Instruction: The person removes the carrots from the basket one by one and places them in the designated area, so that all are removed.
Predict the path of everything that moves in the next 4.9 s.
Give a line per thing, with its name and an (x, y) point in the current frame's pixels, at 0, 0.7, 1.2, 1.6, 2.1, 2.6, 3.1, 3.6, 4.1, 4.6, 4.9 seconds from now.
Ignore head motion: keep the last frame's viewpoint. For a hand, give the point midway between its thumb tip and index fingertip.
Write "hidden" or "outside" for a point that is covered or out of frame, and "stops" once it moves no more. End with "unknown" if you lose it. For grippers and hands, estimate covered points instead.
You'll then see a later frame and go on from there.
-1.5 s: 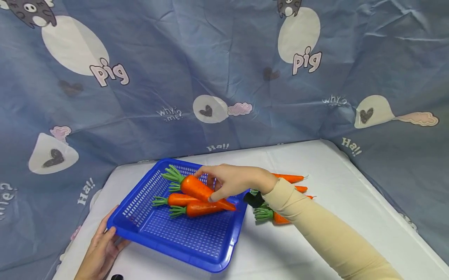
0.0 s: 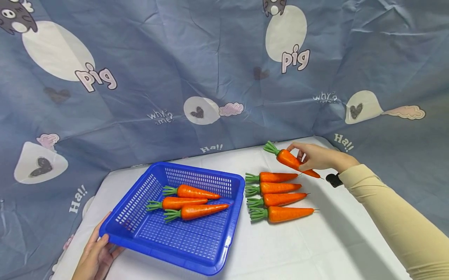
orange toy carrot with green top: (292, 162) (325, 167) (335, 173) (332, 172) (327, 172) (324, 171) stops
right hand: (288, 162) (321, 168) (333, 174) (330, 172) (323, 171) (321, 171) (321, 171) (319, 168) (298, 154) (253, 153) (230, 158)

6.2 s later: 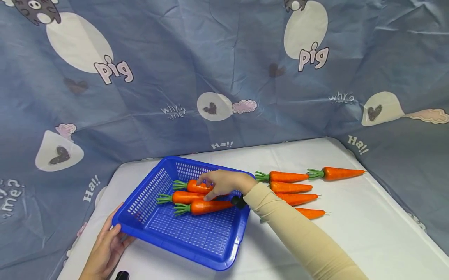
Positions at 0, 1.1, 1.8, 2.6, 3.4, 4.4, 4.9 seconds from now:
orange toy carrot with green top: (207, 206) (206, 207) (205, 210) (204, 213) (203, 200) (225, 184) (247, 177)
right hand: (196, 192) (200, 204) (200, 209) (198, 213) (197, 200) (219, 183) (242, 177)

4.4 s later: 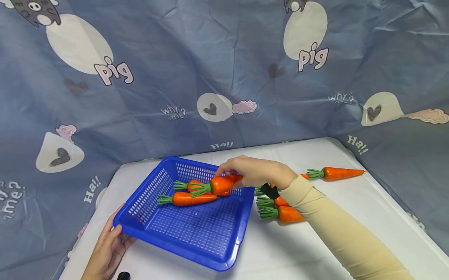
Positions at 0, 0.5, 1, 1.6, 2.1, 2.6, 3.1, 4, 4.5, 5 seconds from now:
orange toy carrot with green top: (225, 184) (247, 177) (254, 176) (266, 174) (285, 172) (303, 170) (319, 170) (334, 172) (344, 174) (350, 179)
right hand: (220, 184) (242, 178) (249, 178) (261, 174) (280, 174) (297, 173) (313, 173) (328, 174) (338, 176) (346, 180)

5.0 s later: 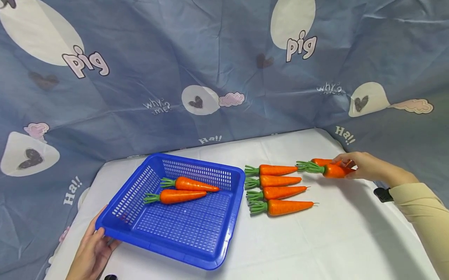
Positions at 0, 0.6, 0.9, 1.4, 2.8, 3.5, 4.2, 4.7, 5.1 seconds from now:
orange toy carrot with green top: (337, 171) (338, 178) (334, 178) (329, 176) stops
right hand: (334, 172) (335, 179) (330, 178) (325, 177) (319, 171) (275, 160) (233, 164) (205, 178) (187, 189)

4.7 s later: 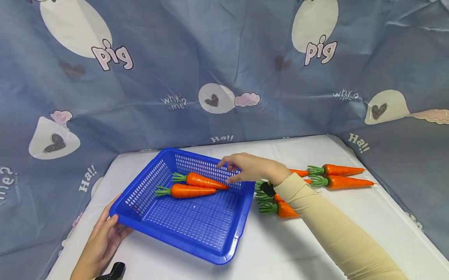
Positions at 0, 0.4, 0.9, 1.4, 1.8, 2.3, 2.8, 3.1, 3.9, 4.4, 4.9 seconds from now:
orange toy carrot with green top: (188, 191) (188, 191) (188, 191) (188, 193) (187, 197) (186, 198) (188, 201) (188, 202) (191, 206) stops
right hand: (217, 175) (199, 185) (186, 189) (184, 195) (184, 196) (184, 196) (186, 199) (186, 199) (191, 203) (187, 208) (189, 210)

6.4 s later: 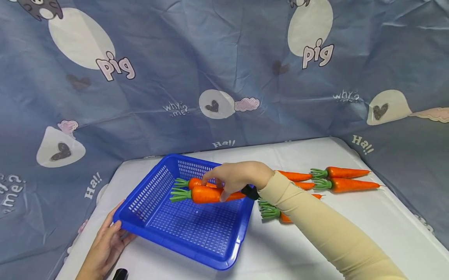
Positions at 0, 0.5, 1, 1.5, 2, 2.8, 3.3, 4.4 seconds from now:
orange toy carrot with green top: (211, 194) (223, 192) (242, 186) (253, 181) (268, 181) (294, 181) (298, 180) (343, 190)
right hand: (207, 195) (219, 191) (238, 186) (249, 181) (263, 181) (289, 181) (294, 181) (340, 191)

